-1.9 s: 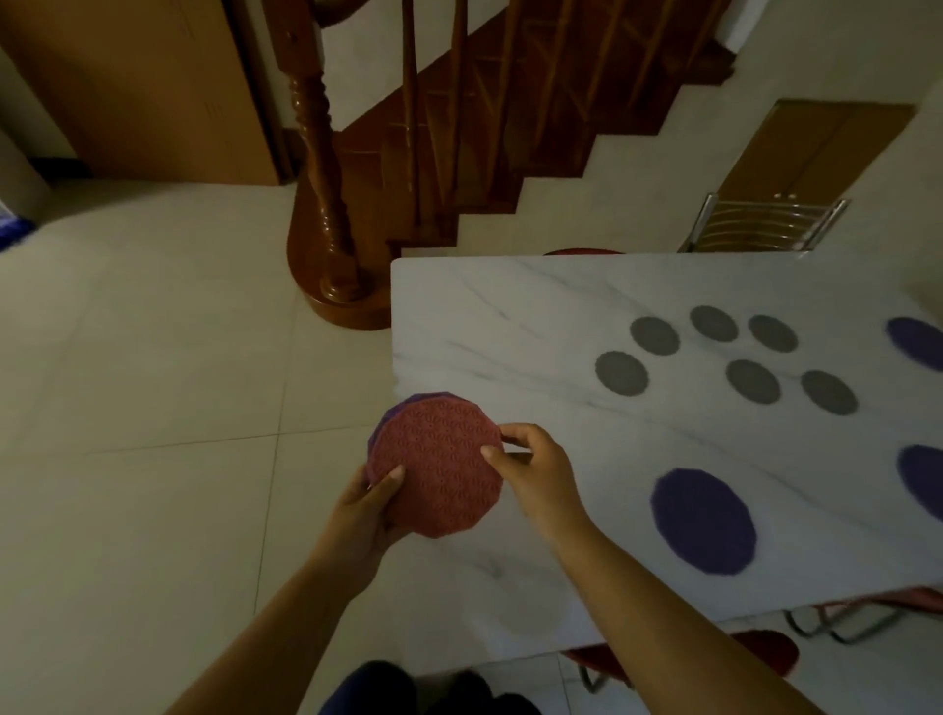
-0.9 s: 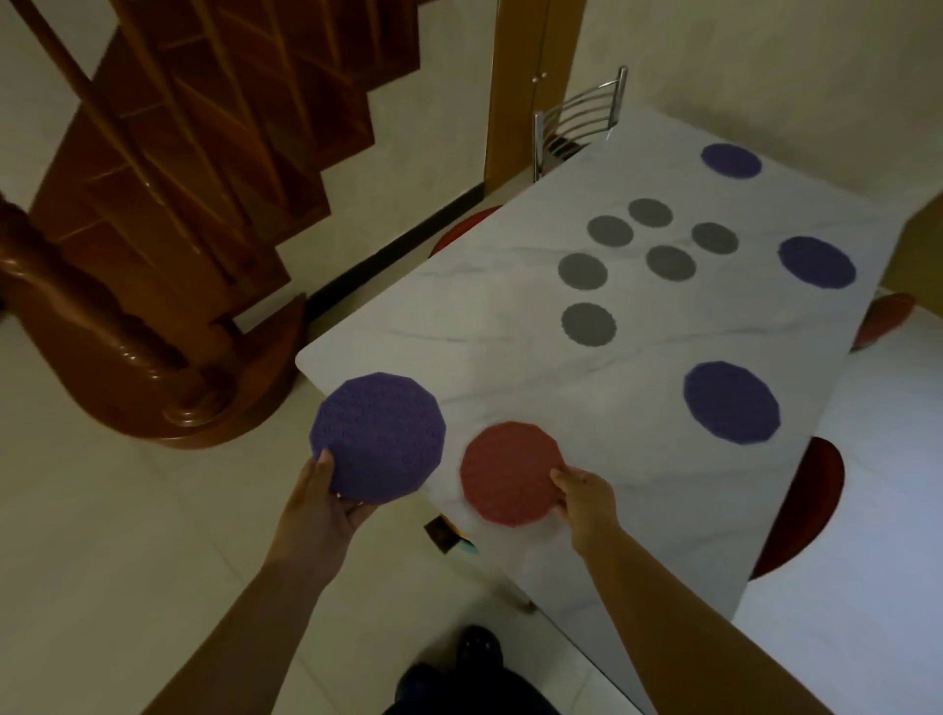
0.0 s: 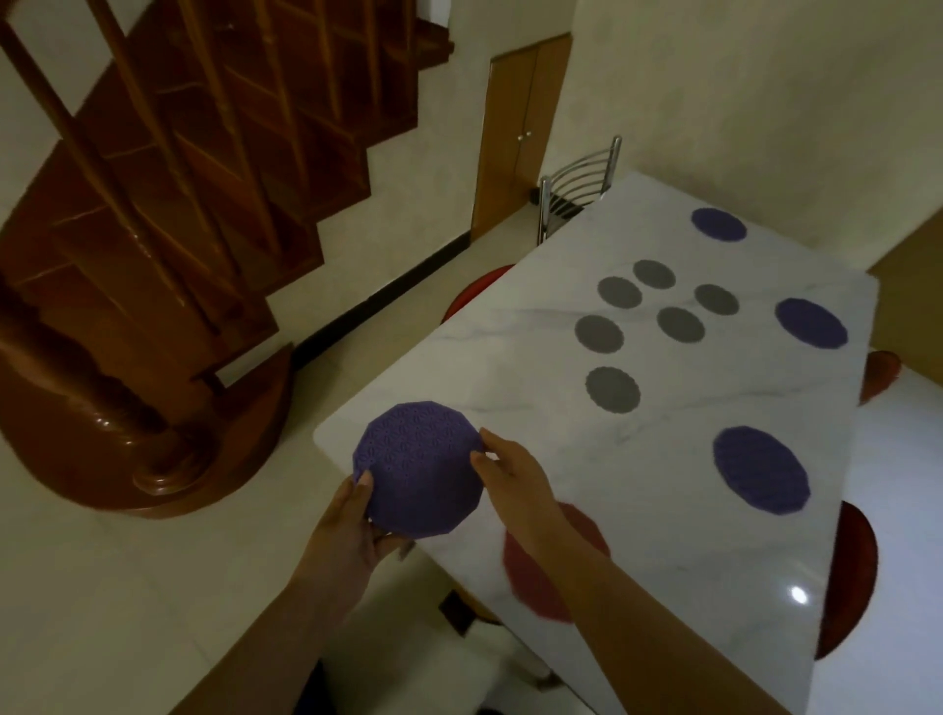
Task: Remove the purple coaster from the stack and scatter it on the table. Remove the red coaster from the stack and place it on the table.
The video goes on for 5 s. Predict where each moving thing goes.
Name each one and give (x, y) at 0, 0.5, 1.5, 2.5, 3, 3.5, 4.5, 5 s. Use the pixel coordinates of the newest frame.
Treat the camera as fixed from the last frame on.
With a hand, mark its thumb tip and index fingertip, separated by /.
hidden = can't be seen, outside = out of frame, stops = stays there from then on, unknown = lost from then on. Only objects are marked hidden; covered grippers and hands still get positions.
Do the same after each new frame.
purple patterned coaster: (420, 469) (368, 398) (473, 284) (514, 380) (513, 363) (509, 376) stops
red patterned coaster: hidden hidden (441, 222) (554, 226) (580, 209) (634, 189) (612, 225) (615, 223)
left hand: (369, 472)/(384, 457) (303, 358)/(332, 357) (435, 210)/(449, 220) (555, 201)/(563, 214) (582, 186)/(589, 199) (634, 169)/(641, 181) (625, 208)/(643, 211) (655, 218)/(673, 224)
right hand: (474, 449)/(478, 434) (400, 379)/(407, 378) (479, 260)/(484, 265) (508, 343)/(509, 357) (528, 313)/(534, 330) (561, 286)/(570, 300) (573, 260)/(579, 271) (661, 251)/(673, 266)

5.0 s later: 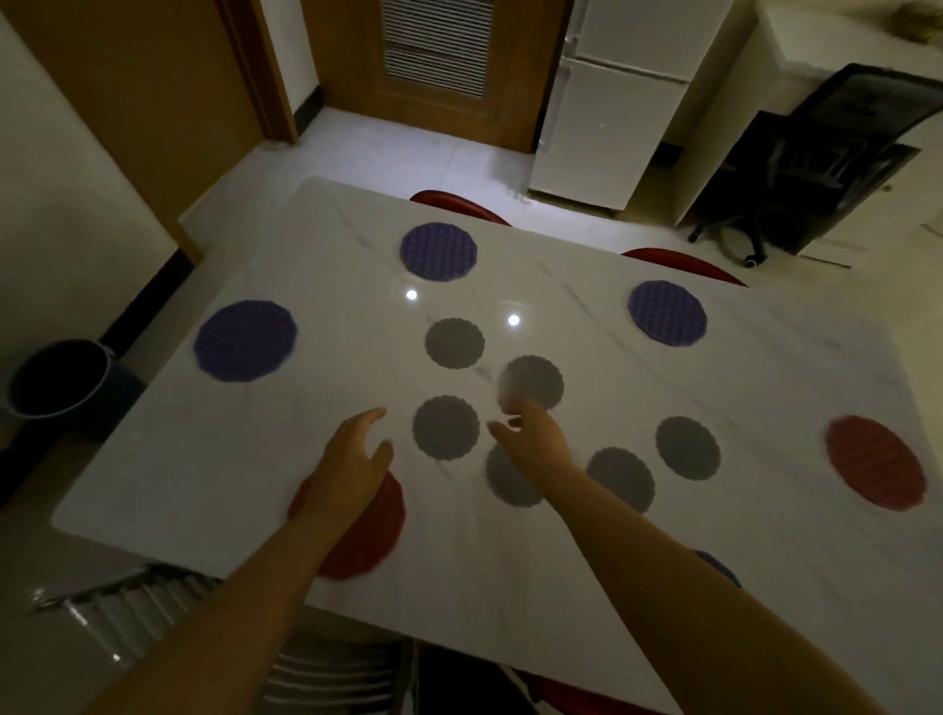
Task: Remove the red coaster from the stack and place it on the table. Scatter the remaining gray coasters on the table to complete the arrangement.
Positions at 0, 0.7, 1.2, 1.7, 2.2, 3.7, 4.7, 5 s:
gray scalloped coaster: (445, 427) (442, 427) (448, 424) (436, 408) (419, 402) (480, 427) hidden hidden
gray scalloped coaster: (454, 343) (454, 343) (454, 343) (454, 343) (454, 342) (484, 428) (469, 420) hidden
gray scalloped coaster: (530, 383) (530, 383) (530, 383) (530, 383) (530, 383) (530, 383) (521, 378) (492, 428)
left hand: (387, 440)/(383, 407) (403, 438)/(396, 412) (413, 418)/(416, 403) (407, 412)/(419, 396) (390, 405)/(400, 392) (455, 432)/(457, 413) (440, 430)/(441, 408) (458, 431)/(460, 412)
right hand: (489, 420)/(500, 399) (448, 443)/(458, 391) (477, 410)/(471, 403) (457, 386)/(453, 380) (447, 355)/(472, 321) (507, 416)/(512, 403) (553, 367)/(545, 363) (520, 411)/(513, 404)

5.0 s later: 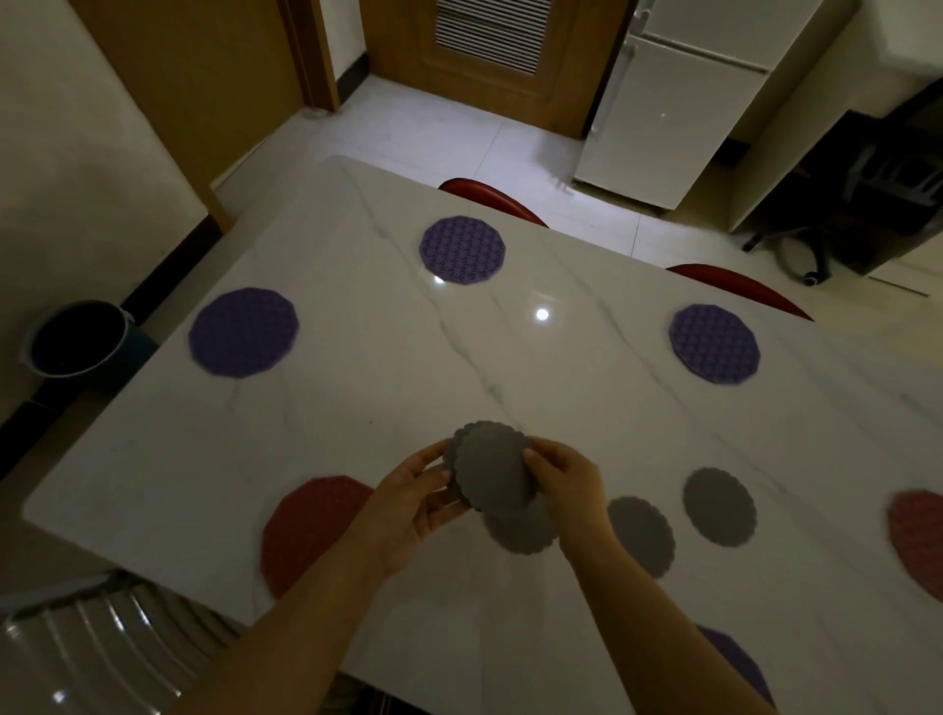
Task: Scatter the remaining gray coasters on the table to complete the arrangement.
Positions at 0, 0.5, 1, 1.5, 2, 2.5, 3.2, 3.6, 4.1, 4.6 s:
gray scalloped coaster: (494, 467) (511, 484) (471, 473) (470, 479) hidden hidden hidden hidden hidden hidden
gray scalloped coaster: (520, 523) (520, 523) (522, 513) (536, 517) (521, 494) (540, 517) (539, 517) (539, 515) hidden hidden
gray scalloped coaster: (638, 537) (638, 537) (638, 537) (638, 537) (638, 537) (638, 537) (633, 537) (622, 553) (575, 516) (566, 526)
left hand: (454, 469)/(460, 445) (475, 481)/(488, 460) (434, 477)/(446, 455) (429, 480)/(445, 460) (465, 491)/(481, 471) (504, 509)/(521, 490) (503, 520)/(517, 494) (508, 519)/(520, 494) (524, 517)/(536, 493) (526, 516)/(539, 493)
right hand: (528, 451)/(520, 441) (543, 464)/(547, 445) (520, 532)/(535, 473) (560, 503)/(562, 493) (559, 481)/(556, 471) (574, 499)/(582, 478) (623, 536)/(671, 504) (645, 531)/(652, 522) (611, 500)/(604, 501) (588, 519)/(607, 483)

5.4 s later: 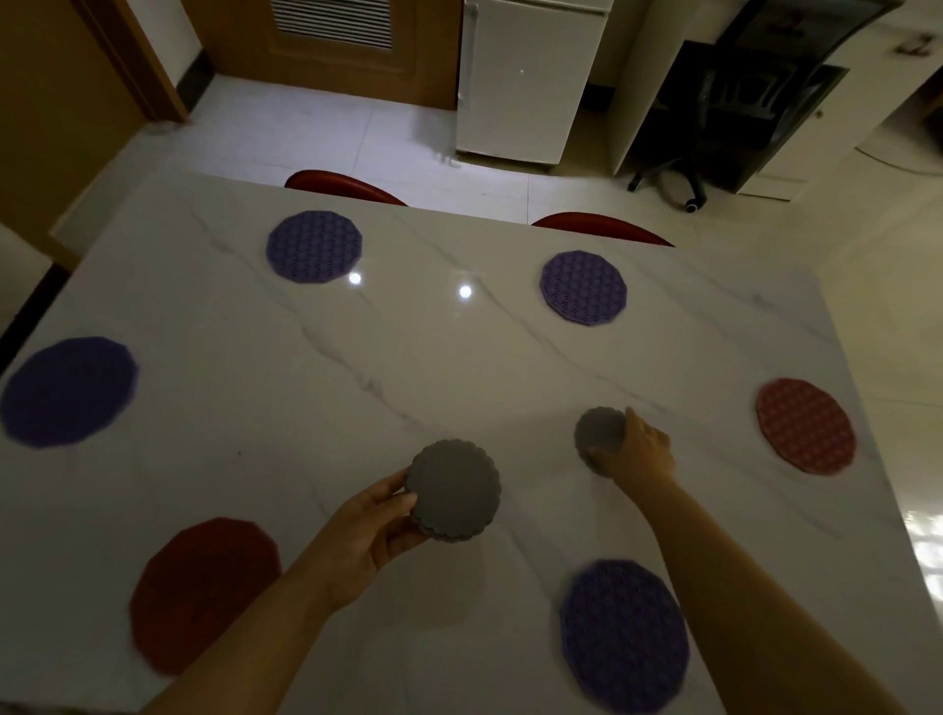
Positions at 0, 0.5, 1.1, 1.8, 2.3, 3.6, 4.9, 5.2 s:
gray scalloped coaster: (452, 489) (460, 479) hidden hidden hidden (187, 571) (685, 684) (804, 639)
gray scalloped coaster: (607, 441) (583, 422) (444, 519) (426, 569) (415, 565) (348, 594) stops
left hand: (415, 499)/(423, 469) (422, 489)/(430, 459) (398, 529)/(410, 496) (397, 582)/(396, 538) (364, 575)/(379, 530) (127, 612)/(139, 565) outside/(599, 661) outside/(613, 668)
right hand: (593, 449)/(634, 409) (610, 429)/(602, 424) (496, 504)/(492, 499) (461, 544)/(476, 512) (454, 548)/(459, 512) (379, 577)/(380, 576) (740, 676)/(749, 694) (858, 645)/(855, 653)

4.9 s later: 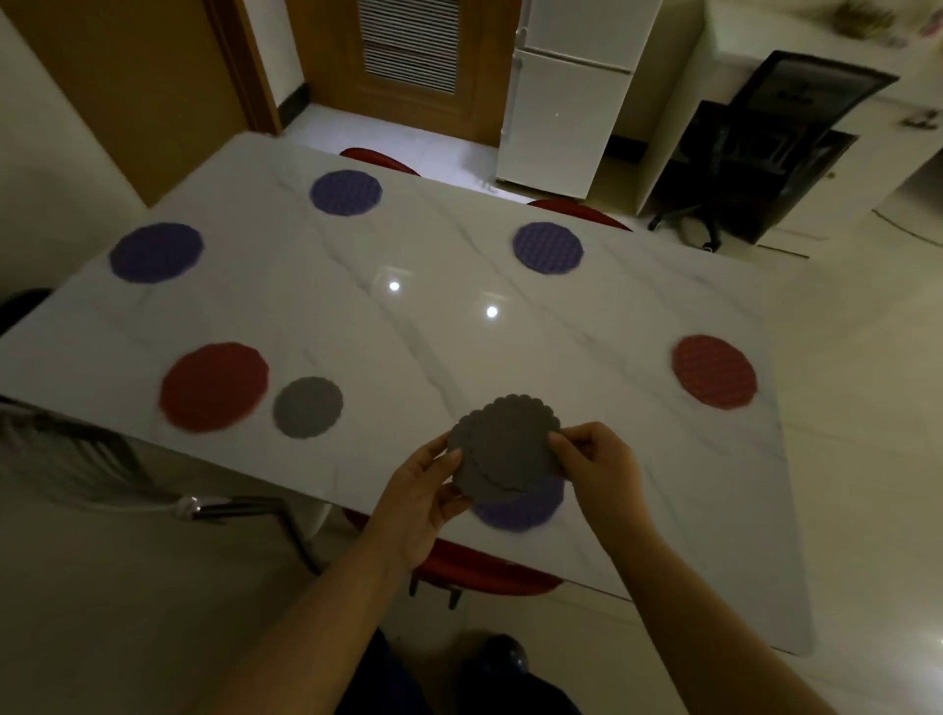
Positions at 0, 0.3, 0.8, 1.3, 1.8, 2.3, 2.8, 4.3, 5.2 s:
gray scalloped coaster: hidden hidden hidden hidden hidden hidden (693, 341) (662, 228) (569, 178)
gray scalloped coaster: hidden (499, 464) (510, 462) (635, 457) (792, 467) (756, 400) (714, 314) (710, 337) (710, 337)
gray scalloped coaster: (516, 441) (635, 467) (608, 501) stops
left hand: (461, 452)/(466, 435) (478, 466)/(476, 444) (487, 454)/(488, 435) (625, 453)/(617, 430) (797, 474)/(767, 454) (759, 404)/(729, 395) (698, 338)/(678, 334) (679, 226)/(659, 233) (611, 177)/(599, 180)
right hand: (552, 433)/(554, 443) (671, 469)/(668, 476) (644, 504)/(655, 487) (683, 452)/(684, 426) (868, 468)/(845, 426) (809, 368)/(812, 366) (734, 291)/(732, 291) (675, 195)/(649, 203) (558, 155)/(555, 155)

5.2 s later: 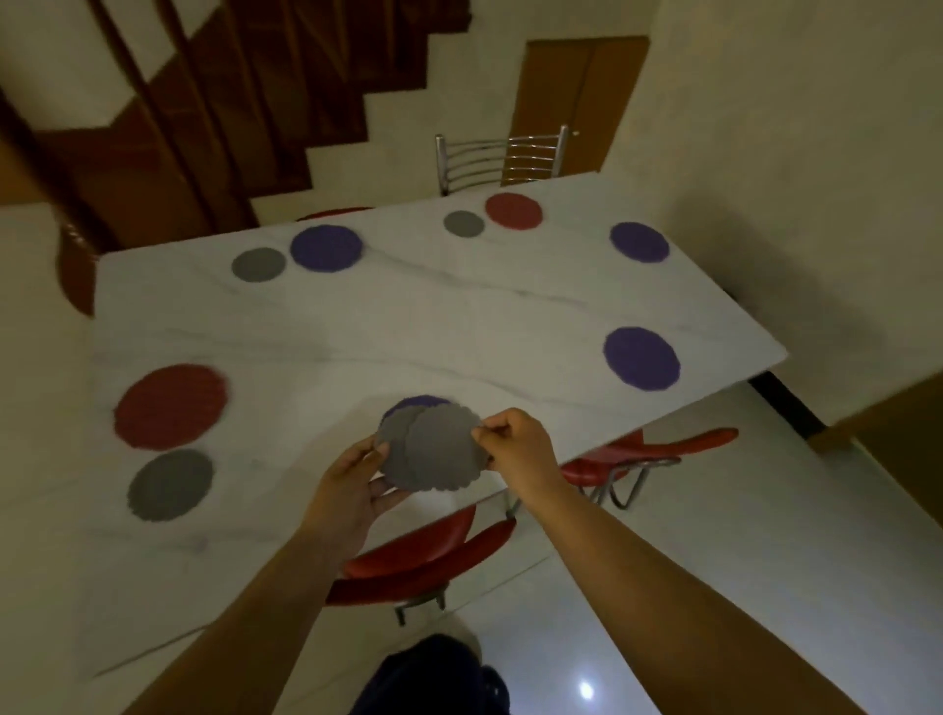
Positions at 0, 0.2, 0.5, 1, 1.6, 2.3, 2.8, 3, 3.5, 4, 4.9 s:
gray scalloped coaster: hidden hidden hidden hidden hidden hidden hidden hidden (611, 328) (616, 337) (664, 278)
gray scalloped coaster: hidden (404, 439) (406, 412) (413, 408) (457, 372) (636, 335) (651, 318) (646, 318) (653, 302) (689, 325) (715, 301)
gray scalloped coaster: (446, 447) (457, 431) (493, 390) (492, 401) stops
left hand: (385, 447)/(399, 435) (373, 439)/(384, 429) (375, 419)/(384, 411) (381, 420)/(388, 411) (431, 383)/(438, 373) (601, 353)/(600, 341) (620, 335)/(614, 326) (616, 336)/(603, 329) (598, 335)/(596, 326) (602, 342)/(600, 336) (653, 283)/(641, 281)
right hand: (474, 428)/(479, 429) (483, 412)/(488, 412) (511, 375)/(516, 374) (509, 382)/(512, 382) (470, 363)/(470, 350) (639, 320)/(635, 316) (657, 321)/(657, 328) (655, 321)/(648, 299) (658, 299)/(661, 300) (706, 320)/(704, 326) (676, 272)/(668, 272)

